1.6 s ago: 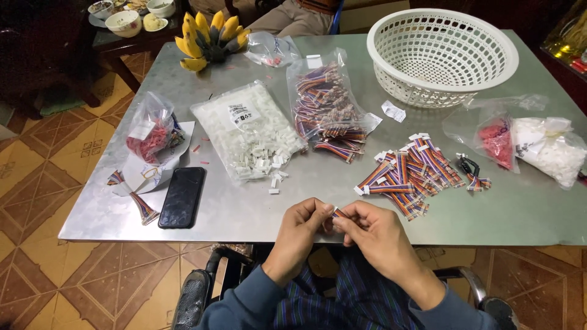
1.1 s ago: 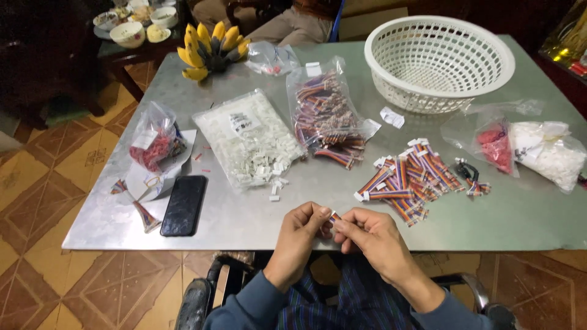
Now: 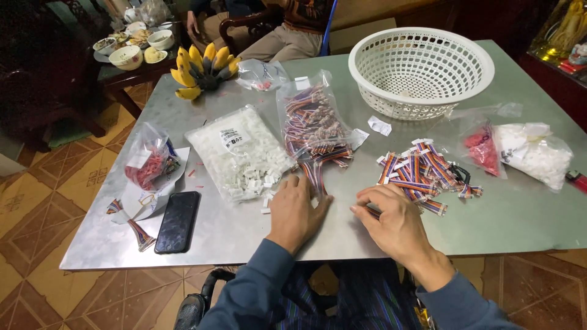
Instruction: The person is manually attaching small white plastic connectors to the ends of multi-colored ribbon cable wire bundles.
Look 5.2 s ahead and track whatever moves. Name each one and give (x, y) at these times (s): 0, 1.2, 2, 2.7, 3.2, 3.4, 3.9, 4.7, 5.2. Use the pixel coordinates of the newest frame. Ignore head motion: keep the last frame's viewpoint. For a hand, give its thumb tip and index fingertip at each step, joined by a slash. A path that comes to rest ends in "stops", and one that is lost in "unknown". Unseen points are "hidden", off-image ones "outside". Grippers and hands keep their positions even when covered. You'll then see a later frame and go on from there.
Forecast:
multi-colored ribbon cable: (316, 182) (323, 198) (334, 224) (335, 225) (332, 231) (335, 241) (330, 260) (332, 253) (348, 236)
left hand: (331, 198)/(310, 198) (321, 210)/(317, 207) (332, 239)/(325, 221) (333, 240)/(323, 209) (331, 249)/(322, 206) (336, 257)/(328, 216) (327, 236)/(326, 240) (320, 228)/(317, 234) (272, 219)/(267, 210)
right hand: (357, 209)/(359, 209) (352, 210)/(354, 216) (328, 238)/(332, 240) (326, 234)/(331, 240) (325, 234)/(325, 238) (330, 230)/(336, 240) (321, 246)/(327, 253) (319, 242)/(318, 244) (335, 226)/(334, 234)

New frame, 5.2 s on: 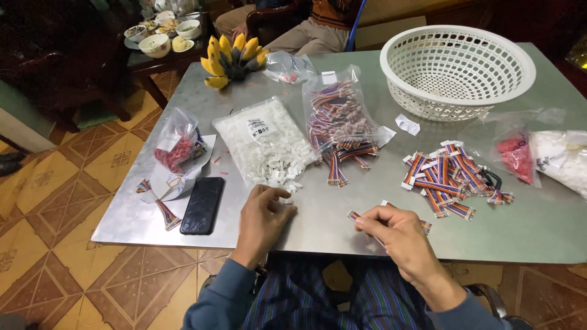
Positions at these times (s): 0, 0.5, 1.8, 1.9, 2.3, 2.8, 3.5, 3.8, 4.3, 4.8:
left hand: (295, 209)/(290, 199) (329, 221)/(332, 218) (344, 216)/(353, 213) (346, 217)/(354, 213) (346, 222)/(354, 219) (347, 229)/(353, 220) (345, 224)/(352, 220) (345, 223)/(351, 219) (342, 215)/(350, 215) (346, 215)/(345, 227)
right hand: (358, 220)/(357, 228) (353, 223)/(353, 229) (356, 225)/(356, 235) (358, 225)/(356, 235) (357, 228)/(360, 241) (357, 232)/(361, 243) (355, 228)/(358, 239) (352, 227)/(352, 235) (353, 226)/(352, 231) (352, 223)/(348, 229)

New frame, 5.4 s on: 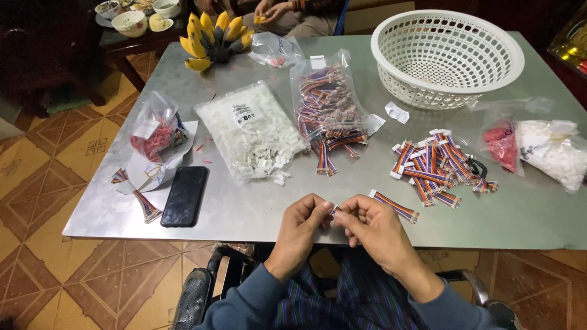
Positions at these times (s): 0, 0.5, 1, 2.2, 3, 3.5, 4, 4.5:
multi-colored ribbon cable: (349, 220) (348, 219) (350, 225) (351, 227) (353, 229) (346, 232) stops
left hand: (331, 202)/(327, 219) (333, 204)/(332, 219) (331, 200)/(325, 218) (331, 202)/(325, 218) (333, 200)/(327, 217) (338, 215)/(341, 201) stops
right hand: (336, 213)/(336, 219) (337, 216)/(337, 223) (339, 216)/(339, 227) (339, 214)/(338, 223) (346, 217)/(345, 236) (341, 220)/(344, 233) (343, 221)/(342, 220) (344, 223)/(345, 209)

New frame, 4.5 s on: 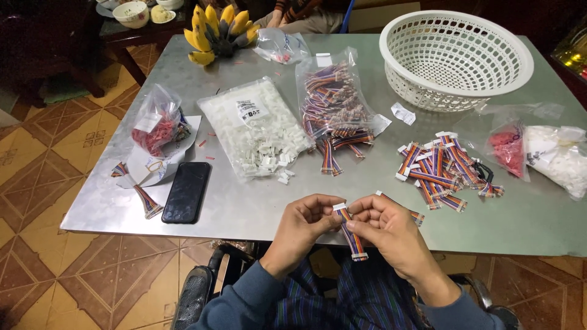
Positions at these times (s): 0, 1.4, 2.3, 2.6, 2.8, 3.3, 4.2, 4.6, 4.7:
multi-colored ribbon cable: (351, 233) (353, 236) (353, 231) (367, 219) (412, 187) (418, 186) stops
multi-colored ribbon cable: (327, 157) (327, 157) (327, 157) (327, 157) (327, 157) (315, 156) (354, 217) (355, 211) (352, 212)
small white plastic connector: (339, 207) (342, 209) (338, 206) (352, 195) (396, 172) stops
left hand: (342, 218)/(344, 204) (343, 220)/(346, 205) (340, 207)/(339, 206) (344, 196)/(340, 199) (346, 171)/(319, 162) (316, 166)/(311, 166) (347, 224)/(350, 230) (350, 226)/(347, 237) (354, 231)/(350, 235)
right hand: (347, 224)/(348, 210) (345, 225)/(345, 209) (340, 225)/(343, 222) (355, 210)/(357, 225) (406, 188)/(403, 192) (402, 194)/(404, 185) (370, 193)/(358, 205) (345, 222)/(351, 230) (345, 222)/(350, 229)

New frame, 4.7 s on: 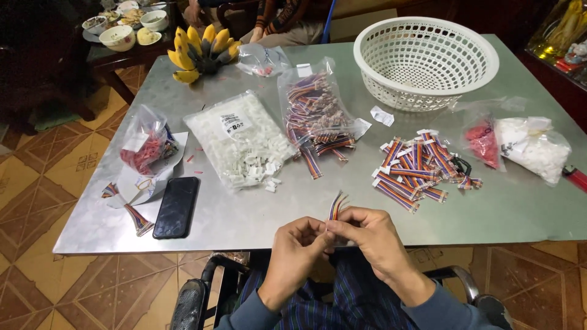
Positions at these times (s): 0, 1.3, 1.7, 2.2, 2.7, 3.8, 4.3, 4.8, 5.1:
multi-colored ribbon cable: (333, 214) (330, 218) (332, 233) (334, 253) (340, 250) (334, 223) (348, 217) stops
left hand: (335, 232)/(333, 237) (332, 237)/(328, 243) (336, 251)/(329, 257) (330, 229)/(326, 231) (328, 221)/(326, 228) (324, 214)/(323, 211) (267, 202)/(270, 199) (297, 210)/(298, 201) (319, 210)/(325, 205)
right hand: (327, 224)/(332, 231) (323, 226)/(327, 234) (325, 222)/(338, 233) (324, 237)/(333, 246) (327, 234)/(340, 244) (332, 216)/(329, 220) (339, 210)/(338, 219) (338, 214)/(339, 224) (336, 218)/(332, 222)

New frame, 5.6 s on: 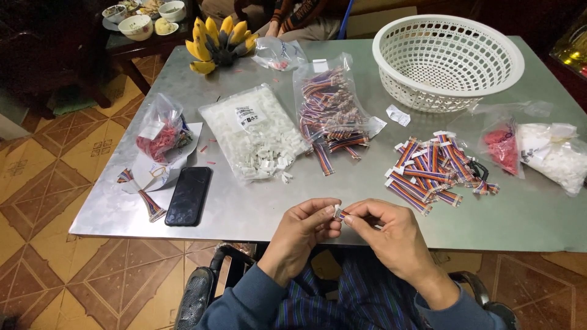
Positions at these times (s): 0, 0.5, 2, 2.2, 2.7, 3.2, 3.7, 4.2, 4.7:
multi-colored ribbon cable: (358, 222) (358, 225) (356, 224) (355, 224) (354, 221) (353, 222) (350, 222) (350, 224) (351, 235)
left hand: (334, 209)/(340, 204) (335, 214)/(341, 209) (336, 219)/(338, 210) (335, 219)/(338, 211) (332, 209)/(338, 214) (336, 210)/(339, 221) (334, 206)/(331, 223) stops
right hand: (347, 218)/(344, 223) (347, 219)/(348, 232) (341, 226)/(340, 228) (343, 224)/(340, 226) (339, 221)/(339, 226) (340, 218)/(337, 224) (337, 221)/(341, 226) (337, 221)/(339, 231) (336, 226)/(340, 234)

